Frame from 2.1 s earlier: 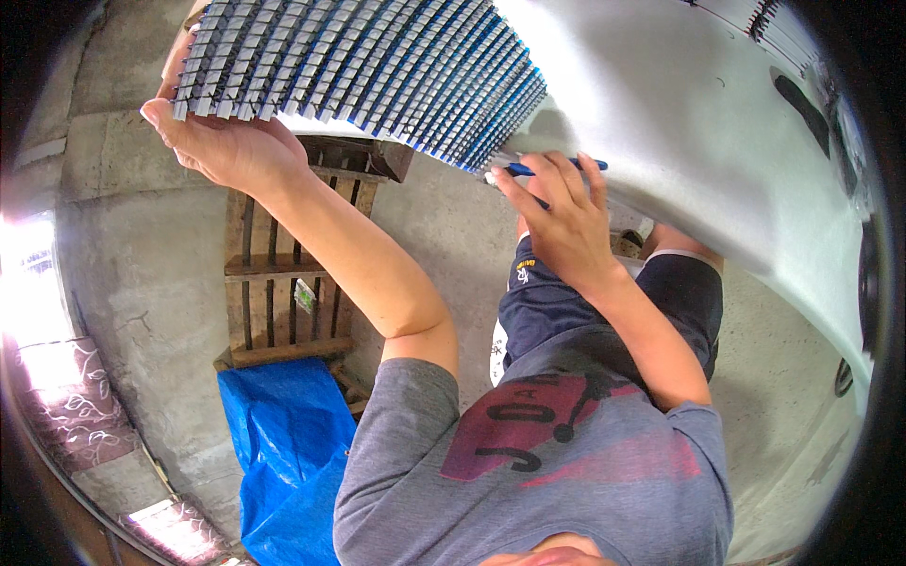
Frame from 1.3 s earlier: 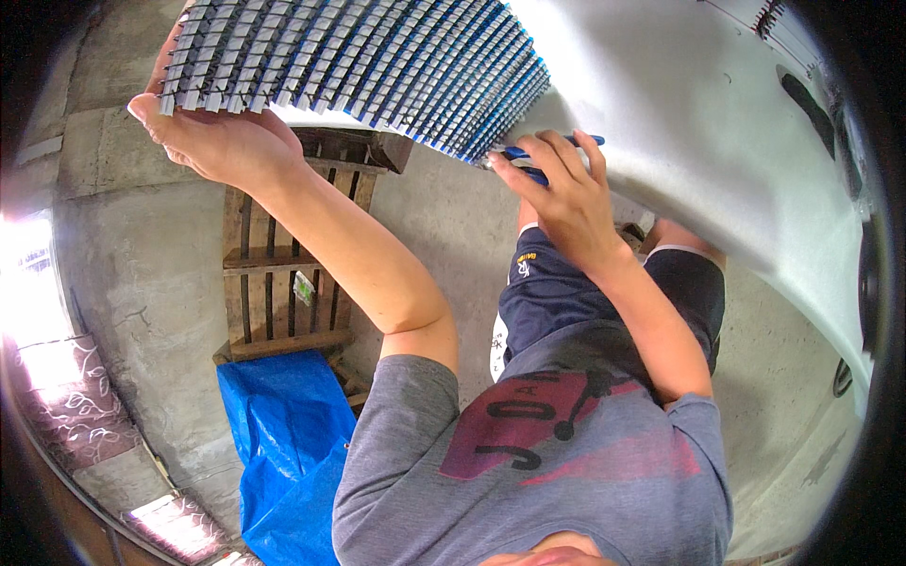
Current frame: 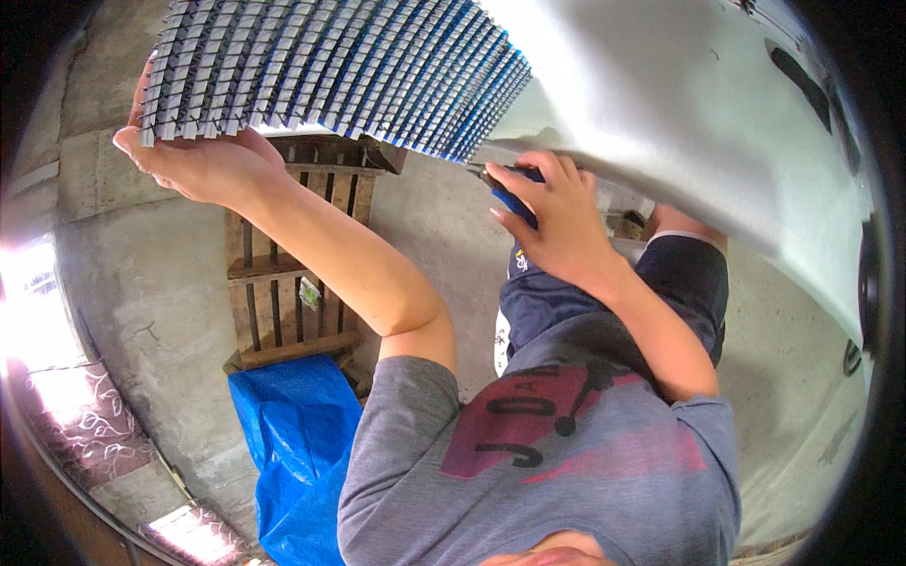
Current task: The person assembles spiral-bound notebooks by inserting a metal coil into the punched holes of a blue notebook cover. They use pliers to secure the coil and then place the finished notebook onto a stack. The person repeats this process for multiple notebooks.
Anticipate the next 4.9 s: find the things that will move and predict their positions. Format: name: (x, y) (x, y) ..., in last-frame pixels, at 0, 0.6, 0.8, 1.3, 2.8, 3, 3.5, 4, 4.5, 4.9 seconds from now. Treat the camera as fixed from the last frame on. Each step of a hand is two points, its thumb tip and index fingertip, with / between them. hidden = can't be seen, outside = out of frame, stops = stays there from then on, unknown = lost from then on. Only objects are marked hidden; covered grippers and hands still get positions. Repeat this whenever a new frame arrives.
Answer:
stack of blue spiral notebooks: (337, 65) (335, 64) (336, 65) (337, 73) (338, 74) (338, 76) (339, 76) (328, 61) (392, 23) (399, 16)
blue-handled pliers: (510, 185) (518, 164) (518, 166) (505, 186) (519, 174) (517, 174) (511, 184) (545, 207) (743, 142) (743, 142)
left hand: (118, 156)/(152, 75) (118, 148)/(151, 66) (120, 151)/(151, 73) (122, 159)/(150, 76) (123, 160)/(148, 85) (123, 161)/(147, 88) (123, 165)/(148, 85) (112, 175)/(149, 61) (316, 77)/(368, 50) (378, 67)/(429, 66)
right hand: (509, 209)/(495, 169) (519, 190)/(491, 162) (523, 190)/(490, 163) (506, 209)/(491, 174) (523, 195)/(498, 169) (524, 197)/(498, 168) (506, 201)/(496, 171) (556, 222)/(543, 180) (618, 140)/(615, 105) (519, 47)/(494, 58)

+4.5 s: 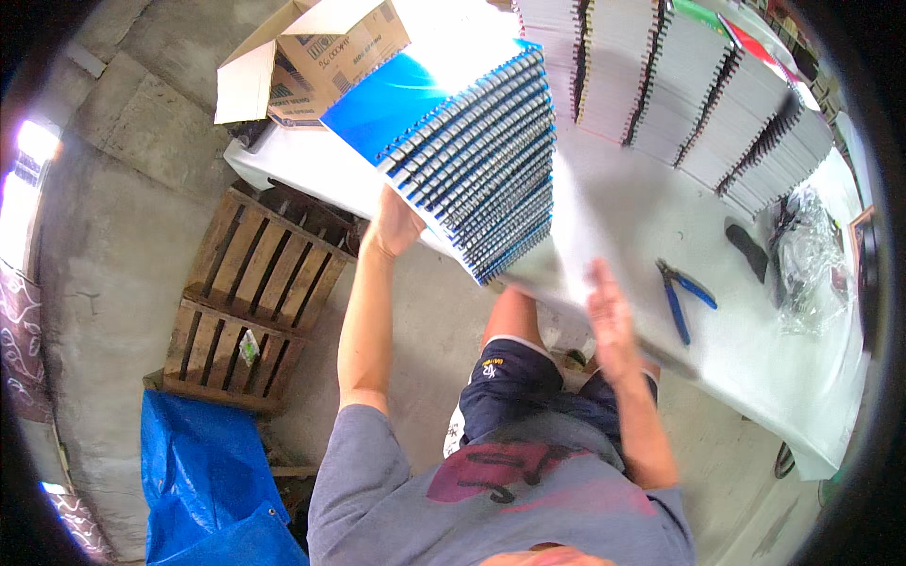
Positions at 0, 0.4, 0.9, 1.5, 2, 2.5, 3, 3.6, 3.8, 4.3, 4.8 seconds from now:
stack of blue spiral notebooks: (464, 149) (466, 147) (516, 127) (517, 128) (538, 142) (532, 149) (534, 155) (515, 149) (516, 148) (508, 146) (504, 150)
left hand: (391, 163)/(434, 161) (439, 179)/(470, 193) (459, 195)/(490, 196) (475, 227)/(475, 192) (500, 270)/(483, 256) (489, 262)/(469, 247) (473, 274)/(425, 234) (460, 136)/(417, 105) (458, 149)/(421, 119) (454, 155)/(432, 129) (456, 150)/(448, 130)
right hand: (596, 288)/(598, 262) (553, 209)/(524, 206) (568, 164)/(541, 163) (517, 263)/(582, 199) (574, 263)/(553, 211) (550, 265)/(549, 181) (562, 249)/(564, 162) (597, 134)/(584, 80) (584, 140)/(574, 78) (524, 221)/(560, 104) (502, 249)/(620, 150)

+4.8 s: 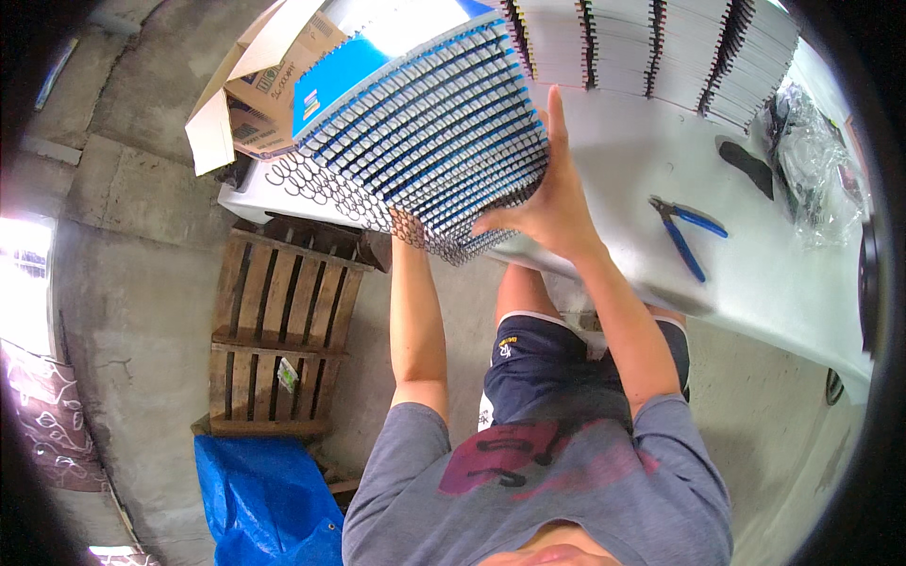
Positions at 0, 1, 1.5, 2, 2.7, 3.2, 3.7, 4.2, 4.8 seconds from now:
stack of blue spiral notebooks: (428, 127) (438, 148) (448, 155) (479, 145) (468, 204) stops
blue-handled pliers: (682, 229) (682, 229) (682, 229) (675, 224) (514, 285) (502, 277) stops
left hand: (408, 140)/(403, 123) (387, 139)/(421, 132) (383, 135)/(429, 132) (376, 145)/(434, 139) (472, 250)/(473, 244) (471, 249)/(470, 240) (470, 255)/(471, 247) (468, 256)/(470, 250) (435, 263)/(457, 255)
right hand: (472, 226)/(565, 91) (489, 248)/(583, 154) (488, 240)/(572, 152) (668, 236)/(695, 187) (536, 293)/(529, 257) (523, 281)/(523, 249) (531, 276)/(528, 247) (521, 276)/(518, 248) (527, 274)/(520, 241)

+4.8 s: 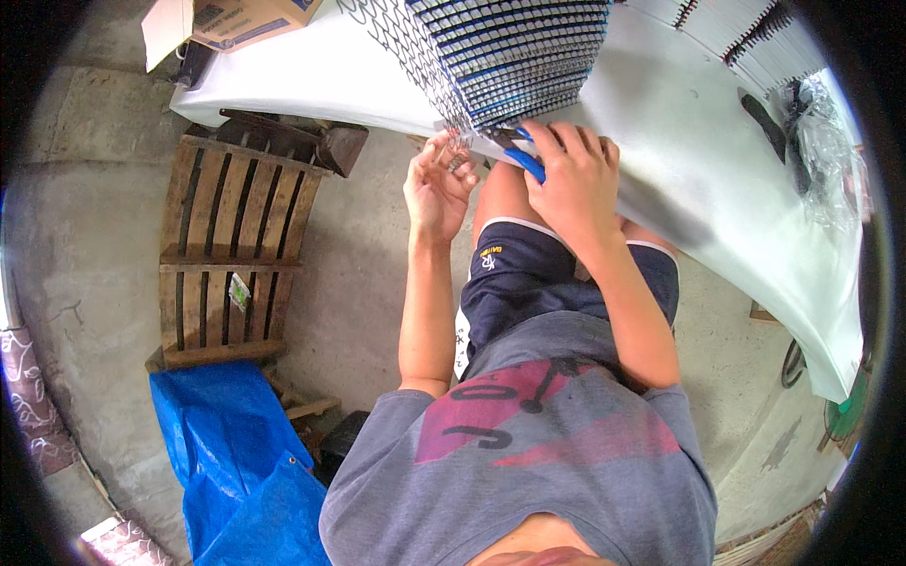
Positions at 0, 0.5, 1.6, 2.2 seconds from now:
left hand: (421, 144)/(447, 137) (428, 127)/(445, 118) (450, 129)/(449, 125) (459, 136)/(447, 128)

